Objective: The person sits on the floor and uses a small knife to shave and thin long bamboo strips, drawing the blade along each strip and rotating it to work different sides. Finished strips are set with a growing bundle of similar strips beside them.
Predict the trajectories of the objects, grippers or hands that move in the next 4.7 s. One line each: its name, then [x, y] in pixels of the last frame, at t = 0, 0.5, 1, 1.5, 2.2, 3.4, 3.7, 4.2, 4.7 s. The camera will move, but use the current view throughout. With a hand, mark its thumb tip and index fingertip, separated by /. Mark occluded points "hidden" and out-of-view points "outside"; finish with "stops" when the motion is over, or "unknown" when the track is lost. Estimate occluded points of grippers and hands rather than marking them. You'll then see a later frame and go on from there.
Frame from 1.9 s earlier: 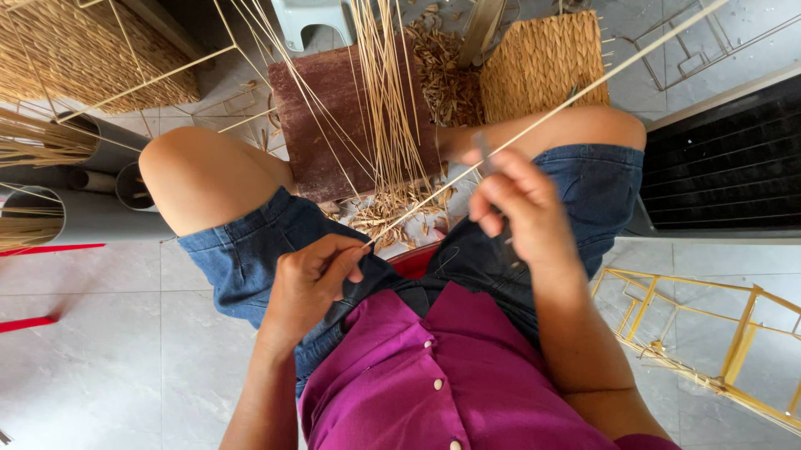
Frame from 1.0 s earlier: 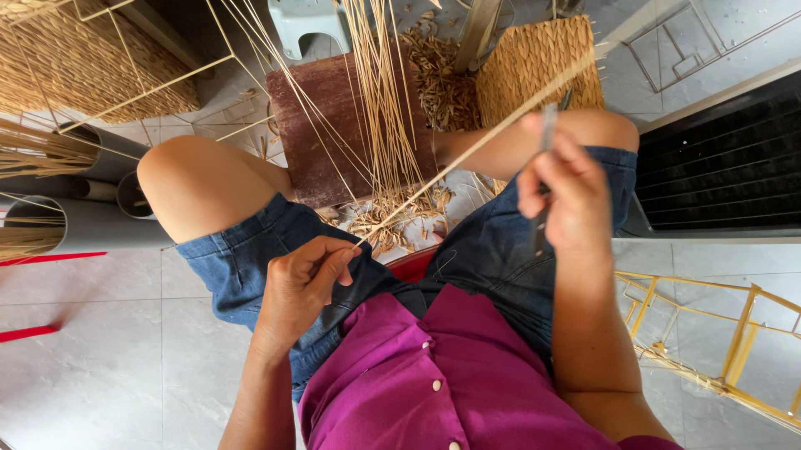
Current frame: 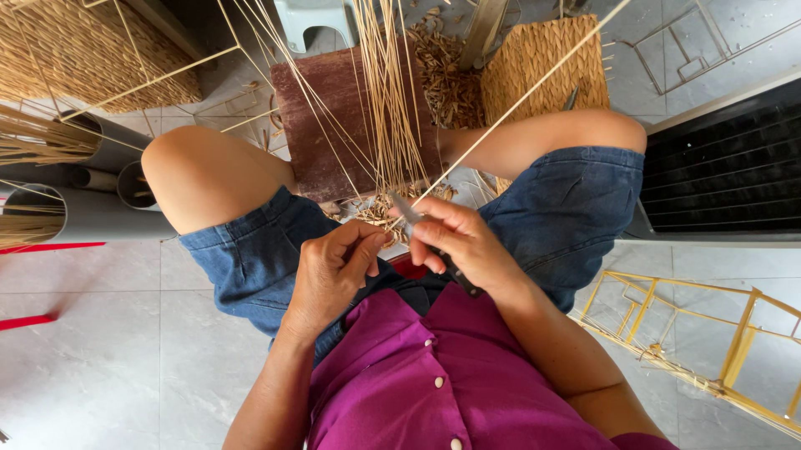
small black-handled knife: [434, 244] [526, 181] [441, 244] [537, 184] [450, 238] [442, 239] [480, 210] [516, 194] [464, 226]
long thin bamboo strip: [498, 122] [531, 134] [507, 124] [545, 130] [507, 127] [501, 127] [524, 129] stops
left hand: [379, 237]/[385, 239] [373, 241]/[381, 249] [385, 232]/[392, 242] [360, 249]/[368, 254] [380, 238]/[390, 248] [375, 239]/[383, 242] [359, 248]/[367, 253] [358, 248]/[368, 249] [376, 238]/[382, 237]
right hand: [419, 225]/[395, 210] [524, 157]/[513, 126] [427, 226]/[402, 205] [535, 158]/[522, 130] [435, 221]/[410, 203] [427, 224]/[404, 205] [472, 192]/[453, 166] [510, 173]/[496, 136] [451, 210]/[428, 182]

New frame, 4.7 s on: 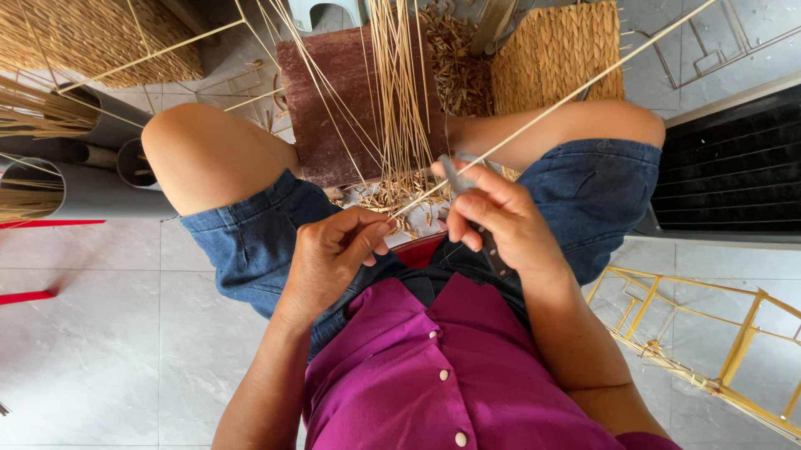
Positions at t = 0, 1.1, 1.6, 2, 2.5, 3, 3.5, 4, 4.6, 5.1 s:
small black-handled knife: [473, 216] [488, 205] [446, 232] [503, 193] [460, 218] [443, 225] [519, 182] [457, 219] [469, 204] [462, 207]
long thin bamboo strip: [538, 117] [534, 122] [529, 119] [542, 122] [517, 120] [520, 113] [522, 117] [489, 128] [478, 137] [497, 118]
left hand: [383, 225]/[389, 224] [380, 232]/[389, 233] [375, 229]/[381, 230] [345, 243]/[354, 245] [353, 249]/[352, 242] [359, 241]/[363, 233] [346, 248]/[353, 249] [342, 257]/[354, 266] [309, 276]/[319, 261] [348, 256]/[359, 258]
right hand: [461, 200]/[438, 170] [483, 180]/[460, 155] [430, 216]/[408, 194] [498, 170]/[481, 146] [446, 198]/[424, 178] [430, 205]/[408, 189] [516, 156]/[501, 121] [442, 200]/[419, 175] [462, 182]/[442, 157] [451, 185]/[431, 162]

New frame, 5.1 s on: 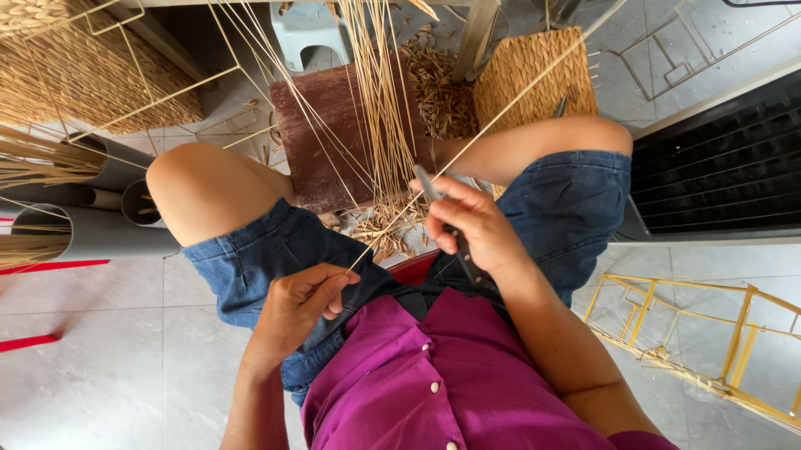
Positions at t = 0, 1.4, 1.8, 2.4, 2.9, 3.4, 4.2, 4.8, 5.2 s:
small black-handled knife: [448, 225] [551, 170] [523, 181] [512, 191] [506, 190] stops
long thin bamboo strip: [473, 141] [286, 159] [350, 132] hidden hidden hidden hidden hidden hidden
left hand: [343, 279]/[353, 280] [284, 196]/[295, 196] [341, 80]/[347, 72] [347, 26]/[323, 8] [296, 80]/[278, 86] [294, 70]/[291, 79] [282, 55]/[281, 56] [277, 49]/[278, 50] [277, 47]/[276, 47]
right hand: [436, 205]/[416, 185] [559, 140]/[552, 123] [522, 155]/[514, 140] [508, 166]/[499, 153] [501, 165]/[491, 155] stops

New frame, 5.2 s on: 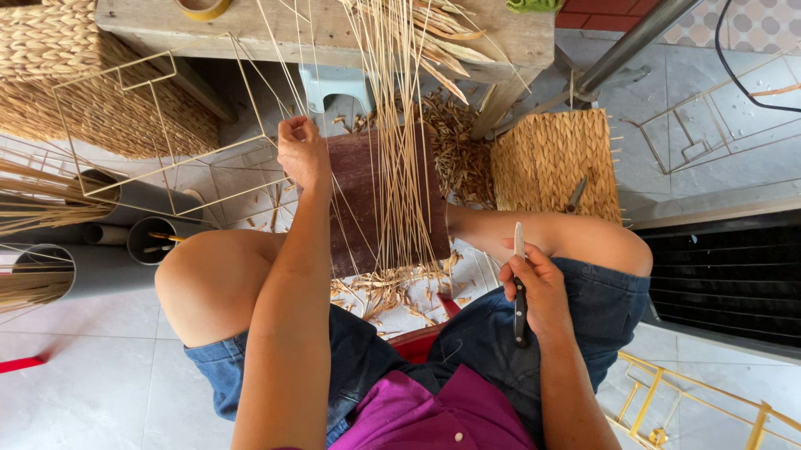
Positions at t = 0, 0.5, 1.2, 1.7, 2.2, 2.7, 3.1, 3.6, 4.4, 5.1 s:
small black-handled knife: [519, 284] [520, 285] [519, 284] [519, 280] [480, 319] [458, 333] [431, 348] [490, 328] [558, 297] [438, 360]
long thin bamboo strip: hidden hidden [324, 150] [325, 172] [362, 256] [457, 270] [448, 273] [471, 287] [446, 318] [420, 293]
left hand: [305, 115]/[303, 114] [306, 114]/[301, 112] [312, 120]/[316, 114] [312, 134]/[320, 123] [335, 292]/[359, 282] [327, 403]/[347, 401] [370, 361]/[385, 348] [341, 378]/[358, 378] [311, 394]/[326, 398] [313, 383]/[328, 386]
right hand: [514, 259]/[504, 243] [514, 260]/[505, 244] [513, 259]/[503, 243] [514, 256]/[505, 240] [471, 303]/[453, 269] [444, 314]/[427, 289] [418, 334]/[401, 311] [482, 308]/[467, 280] [560, 277]/[553, 249] [420, 346]/[401, 307]

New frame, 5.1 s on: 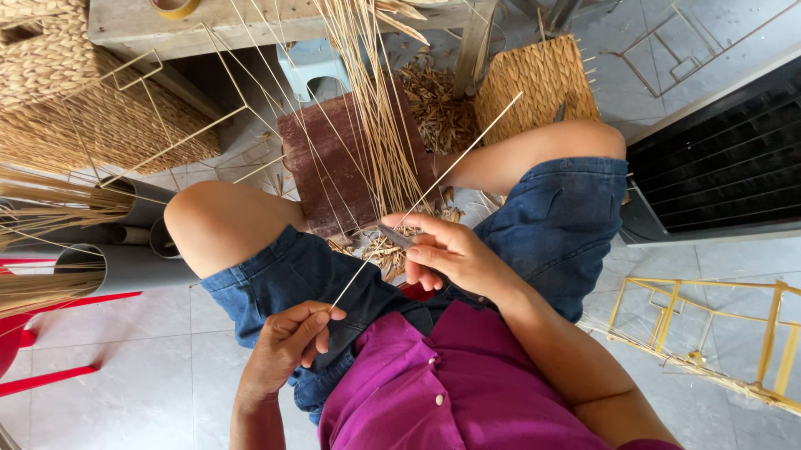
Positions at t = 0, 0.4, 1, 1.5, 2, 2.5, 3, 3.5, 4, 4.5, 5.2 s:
small black-handled knife: [432, 264] [452, 239] [536, 182] [480, 231] [460, 228] [533, 184] [535, 183] [582, 170] [427, 264] [449, 233] [484, 206]
long thin bamboo strip: [408, 212] [416, 212] [426, 230] [388, 200] [420, 211] [435, 218] [432, 216] [437, 203] [404, 208] [412, 217] [415, 227]
right hand: [412, 252]/[389, 222] [436, 219]/[415, 202] [533, 159]/[522, 136] [468, 208]/[450, 178] [449, 207]/[430, 189] [535, 156]/[529, 125] [536, 153]/[537, 116] [599, 134]/[606, 103] [409, 251]/[386, 221] [435, 212]/[415, 197] [474, 182]/[460, 170]

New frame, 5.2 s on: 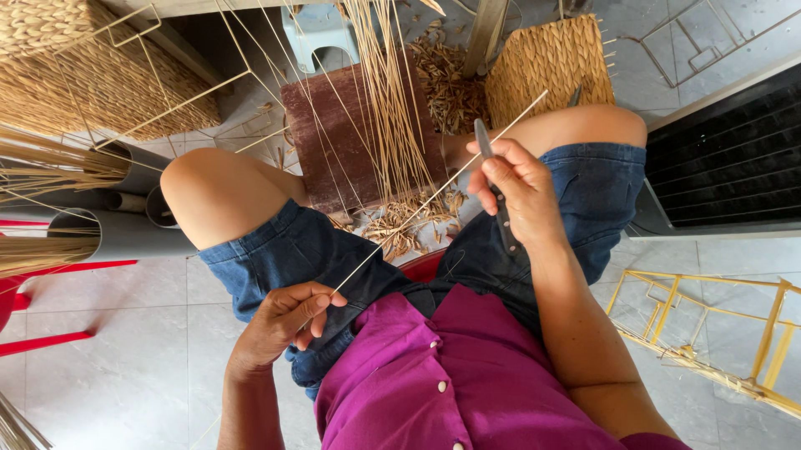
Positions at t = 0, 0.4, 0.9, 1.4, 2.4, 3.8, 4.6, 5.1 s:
small black-handled knife: [496, 188] [575, 160] [447, 227] [491, 195] [432, 247] [458, 228] [515, 190] [465, 221]
long thin bamboo strip: [423, 206] [436, 208] [377, 235] [432, 191] [464, 121] [480, 142] [476, 144] [489, 138]
left hand: [324, 295]/[340, 301] [330, 292]/[345, 301] [337, 279]/[353, 289] [334, 292]/[349, 296] [383, 239]/[397, 239] [384, 257]/[399, 260] [382, 259]/[398, 266] [392, 255]/[404, 256]
right hand: [487, 162]/[473, 149] [584, 118]/[581, 99] [430, 209]/[410, 185] [483, 169]/[466, 145] [419, 230]/[400, 203] [443, 213]/[425, 200] [508, 168]/[494, 141] [452, 202]/[435, 191]

